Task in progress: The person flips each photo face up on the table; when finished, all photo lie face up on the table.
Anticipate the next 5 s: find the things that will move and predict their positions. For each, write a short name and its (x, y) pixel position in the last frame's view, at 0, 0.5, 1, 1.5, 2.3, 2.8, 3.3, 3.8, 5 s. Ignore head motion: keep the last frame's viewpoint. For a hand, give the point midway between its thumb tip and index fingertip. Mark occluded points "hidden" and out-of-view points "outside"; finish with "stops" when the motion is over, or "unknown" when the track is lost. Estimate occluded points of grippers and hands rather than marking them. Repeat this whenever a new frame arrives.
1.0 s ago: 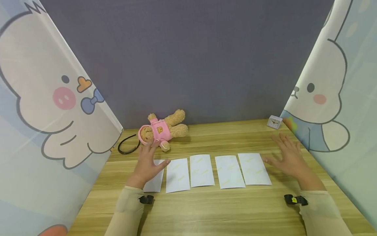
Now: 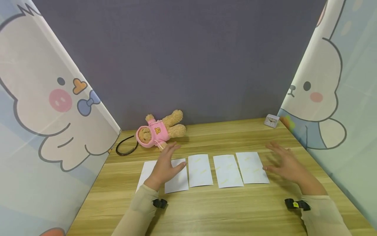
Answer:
left hand: (182, 156) (196, 158) (209, 162) (223, 167) (240, 174) (247, 179) (252, 181) (254, 182) (255, 184)
right hand: (268, 159) (268, 164) (269, 170) (268, 173) (266, 176) (266, 177) stops

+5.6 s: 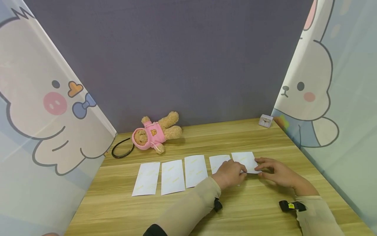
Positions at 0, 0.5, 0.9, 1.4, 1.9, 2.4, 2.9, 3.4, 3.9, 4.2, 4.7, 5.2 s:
pink photo with group silhouettes: (247, 163) (247, 163) (247, 162) (249, 161) (254, 162) (255, 159) (256, 158) (255, 154) (255, 151) (254, 150) (253, 151) (257, 155)
left hand: (250, 177) (249, 175) (248, 172) (248, 169) (249, 164) (249, 161) (249, 161) (246, 162) (245, 161) (245, 162) (244, 163) (241, 164)
right hand: (260, 176) (260, 176) (261, 173) (262, 170) (263, 168) (265, 167) (266, 164) (267, 162) (267, 160) (268, 159) (267, 159) (271, 155)

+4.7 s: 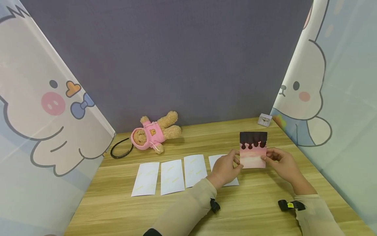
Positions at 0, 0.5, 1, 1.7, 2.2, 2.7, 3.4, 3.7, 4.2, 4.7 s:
pink photo with group silhouettes: (253, 150) (257, 154) (256, 161) (252, 168) (250, 167) (249, 162) (248, 161) (249, 162) (249, 162) (249, 156)
left hand: (243, 162) (240, 163) (239, 161) (239, 161) (239, 159) (237, 159) (236, 159) (237, 159) (238, 158) (237, 162)

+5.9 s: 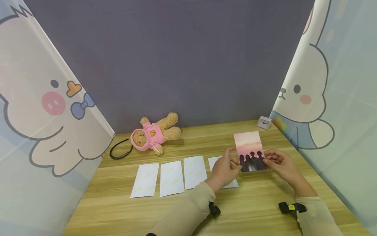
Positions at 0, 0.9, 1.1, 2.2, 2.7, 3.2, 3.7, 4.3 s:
pink photo with group silhouettes: (250, 152) (251, 156) (252, 157) (252, 164) (252, 165) (252, 166) (254, 168) (254, 163)
left hand: (241, 159) (244, 163) (244, 164) (247, 179) (246, 181) (246, 182) (246, 180) (242, 172)
right hand: (268, 160) (266, 161) (266, 162) (266, 168) (265, 170) (265, 171) (266, 172) (267, 168)

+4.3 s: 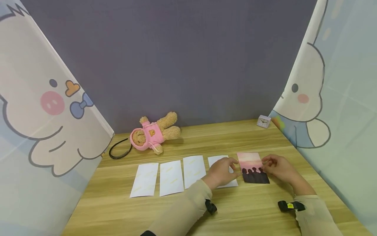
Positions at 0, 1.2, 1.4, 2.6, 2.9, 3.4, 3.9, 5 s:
blue and dark red sunset photo: (220, 166) (220, 166) (220, 166) (220, 166) (220, 166) (230, 171) (232, 170) (231, 161)
left hand: (241, 171) (221, 183) (220, 184) (219, 187) (218, 187) (218, 187) (219, 187) (217, 175)
right hand: (266, 167) (229, 179) (229, 181) (231, 186) (232, 187) (233, 187) (232, 185) (232, 178)

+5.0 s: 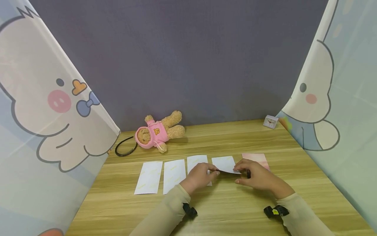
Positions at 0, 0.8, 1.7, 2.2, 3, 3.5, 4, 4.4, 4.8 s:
blue and dark red sunset photo: (226, 166) (227, 165) (228, 159) (227, 155) (227, 154) (227, 154) (229, 155) stops
left hand: (220, 176) (216, 171) (218, 164) (218, 167) (219, 170) (217, 170) (216, 167) stops
right hand: (236, 179) (241, 175) (241, 172) (240, 168) (240, 166) (240, 166) (243, 163) (246, 163) (247, 164)

